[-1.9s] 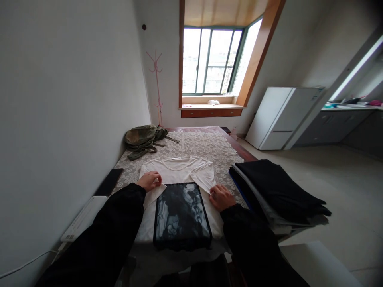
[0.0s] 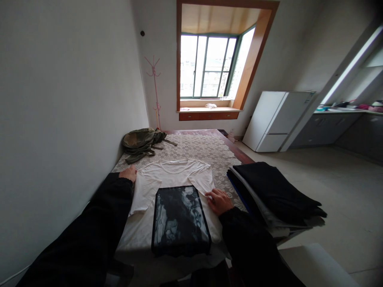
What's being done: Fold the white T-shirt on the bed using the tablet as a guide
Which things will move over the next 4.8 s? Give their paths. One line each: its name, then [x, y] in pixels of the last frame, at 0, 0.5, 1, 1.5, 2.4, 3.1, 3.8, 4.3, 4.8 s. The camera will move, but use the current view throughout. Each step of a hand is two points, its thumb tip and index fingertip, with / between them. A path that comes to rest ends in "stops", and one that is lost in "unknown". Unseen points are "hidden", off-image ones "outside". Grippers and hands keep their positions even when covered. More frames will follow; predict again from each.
left hand: [136, 172]/[135, 172] [141, 187]/[143, 184] [126, 217]/[129, 213] [122, 217]/[125, 213] [118, 219]/[123, 217] [124, 209]/[127, 210] [154, 185]/[149, 177] [103, 282]/[110, 280] [142, 284]/[138, 282]
right hand: [209, 199]/[206, 197] [222, 201]/[215, 195] [222, 201]/[220, 203] [230, 202]/[227, 199] [233, 202]/[230, 202] [228, 198]/[224, 191] [200, 181]/[203, 173] [249, 263]/[249, 273] [221, 268]/[223, 266]

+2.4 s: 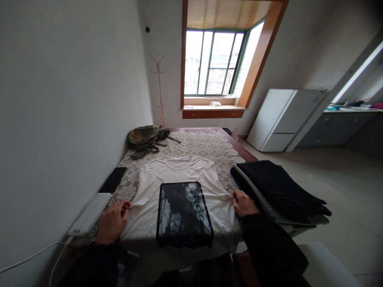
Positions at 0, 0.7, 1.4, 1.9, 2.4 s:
left hand: [125, 210]/[129, 208] [130, 201]/[133, 202] [158, 180]/[153, 173] [111, 266]/[118, 265] [147, 271]/[143, 270]
right hand: [236, 199]/[233, 199] [230, 195]/[227, 188] [203, 178]/[206, 170] [251, 256]/[250, 266] [222, 261]/[224, 259]

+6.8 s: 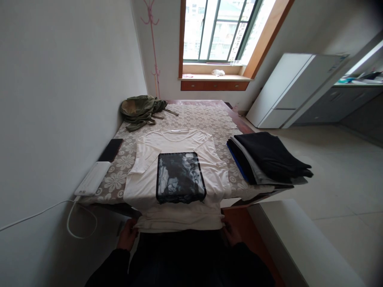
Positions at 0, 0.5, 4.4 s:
white T-shirt with black print: [179, 172] [179, 173] [180, 188]
right hand: [222, 226]/[221, 223] [229, 220]/[230, 221] [288, 190]/[277, 190]

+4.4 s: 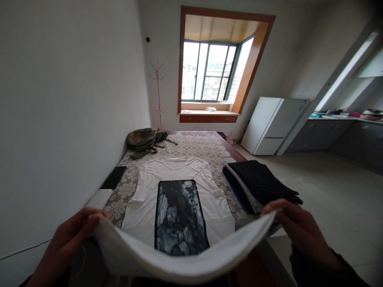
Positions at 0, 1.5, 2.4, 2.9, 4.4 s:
white T-shirt with black print: [180, 214] [177, 186] [177, 183] [178, 185] [178, 195]
left hand: [101, 214]/[106, 212] [147, 159]/[140, 153] [133, 212]/[130, 215] [123, 213]/[122, 215] [146, 168]/[142, 165]
right hand: [273, 215]/[267, 216] [201, 157]/[206, 152] [226, 206]/[227, 209] [230, 205]/[234, 204] [204, 164]/[207, 165]

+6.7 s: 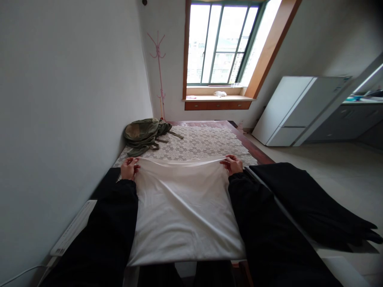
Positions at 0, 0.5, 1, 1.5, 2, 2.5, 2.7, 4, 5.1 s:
left hand: [138, 160]/[134, 160] [140, 161]/[136, 161] [145, 164]/[142, 162] [139, 193]/[133, 191] [127, 229]/[118, 238] [120, 241]/[111, 255] [123, 260]/[113, 274] [153, 267]/[156, 269] [153, 272]/[156, 273]
right hand: [224, 157]/[226, 157] [221, 158]/[226, 158] [217, 162]/[219, 159] [223, 180]/[228, 179] [228, 179]/[229, 180] [229, 178]/[232, 181] [226, 185]/[232, 188] [236, 195]/[236, 195] [230, 251]/[229, 254]

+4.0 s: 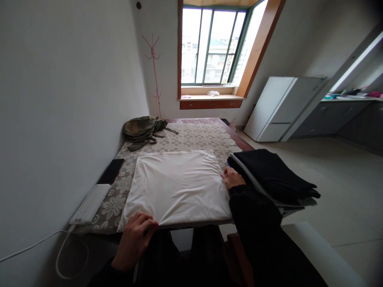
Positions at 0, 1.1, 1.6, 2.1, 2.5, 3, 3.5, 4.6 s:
left hand: [155, 225]/[157, 227] [155, 228]/[157, 229] [167, 223]/[168, 221] [175, 214]/[177, 216] [175, 216]/[177, 218] [175, 214]/[176, 219] [168, 220]/[170, 220] [118, 233]/[124, 227]
right hand: [222, 176]/[223, 176] [215, 213]/[214, 216] [214, 212]/[213, 215] [216, 211]/[215, 216] [217, 212]/[216, 216] [217, 211]/[216, 215] [223, 212]/[220, 214] [246, 217]/[242, 216]

